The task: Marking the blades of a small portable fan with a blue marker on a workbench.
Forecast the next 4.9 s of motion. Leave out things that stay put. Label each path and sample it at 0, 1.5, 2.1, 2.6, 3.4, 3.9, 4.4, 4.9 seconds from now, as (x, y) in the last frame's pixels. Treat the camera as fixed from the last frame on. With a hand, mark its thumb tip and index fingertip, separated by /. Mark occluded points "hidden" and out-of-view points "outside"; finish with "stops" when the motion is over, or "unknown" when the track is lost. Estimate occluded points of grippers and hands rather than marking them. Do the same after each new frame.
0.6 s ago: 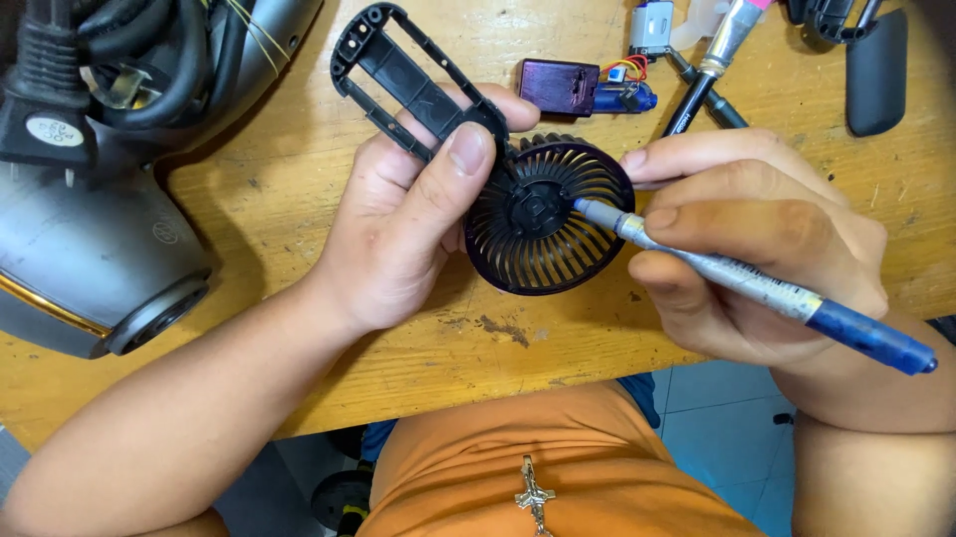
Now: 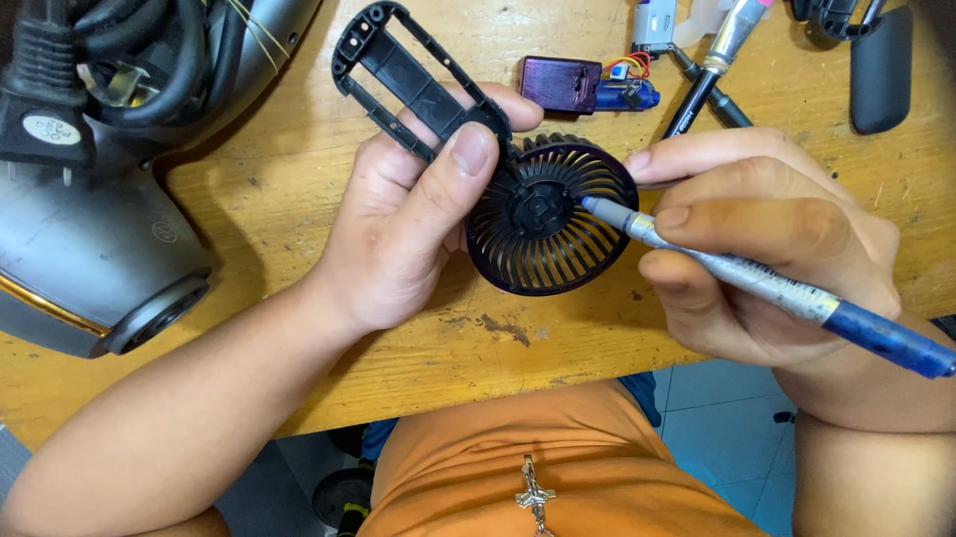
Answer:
black fan housing with round grille and handle: (508, 176) (511, 174) (510, 173) (512, 169) (513, 167) (512, 167) (511, 168) (488, 166)
blue and silver marker: (768, 285) (756, 286) (713, 310) (707, 297) (708, 292) (711, 294) (710, 294) (814, 232)
left hand: (478, 143)/(531, 119) (481, 142)/(532, 122) (485, 144)/(531, 116) (500, 141)/(531, 112) (500, 141)/(533, 108) (501, 139)/(533, 110) (499, 143)/(532, 110) (470, 148)/(488, 104)
right hand: (653, 260)/(681, 224) (643, 261)/(669, 220) (608, 298)/(618, 259) (606, 290)/(613, 247) (605, 282)/(613, 241) (608, 279)/(615, 247) (607, 281)/(612, 247) (761, 241)/(759, 193)

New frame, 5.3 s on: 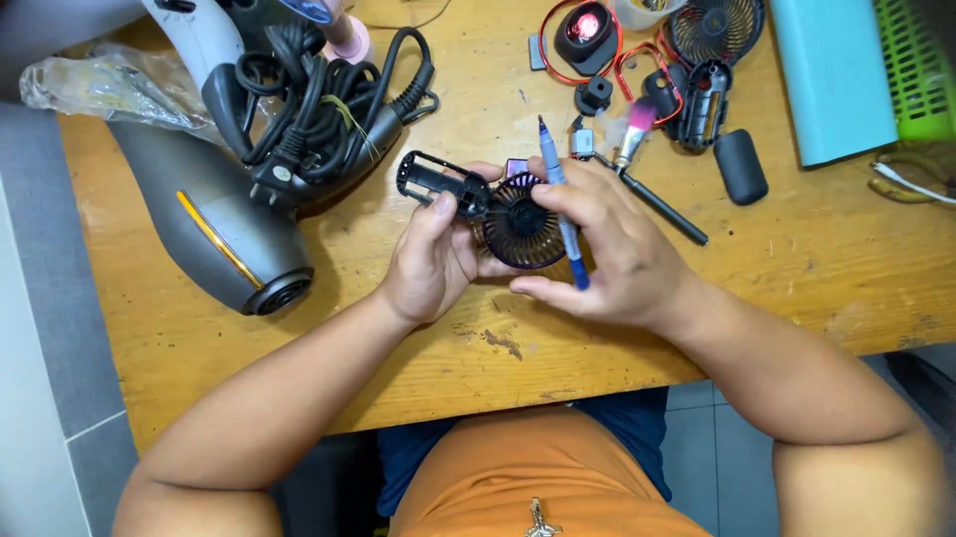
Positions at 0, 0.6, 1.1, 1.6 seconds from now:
black fan housing with round grille and handle: (493, 209) (515, 232) (530, 255) (524, 263)
blue and silver marker: (563, 206) (737, 46) (664, 150) (593, 134)
left hand: (453, 196)/(495, 175) (474, 206)/(471, 190) (498, 251)/(476, 252) (477, 212)/(483, 186)
right hand: (511, 289)/(539, 195) (680, 110)/(728, 25) (651, 167)/(631, 153) (562, 177)/(580, 149)

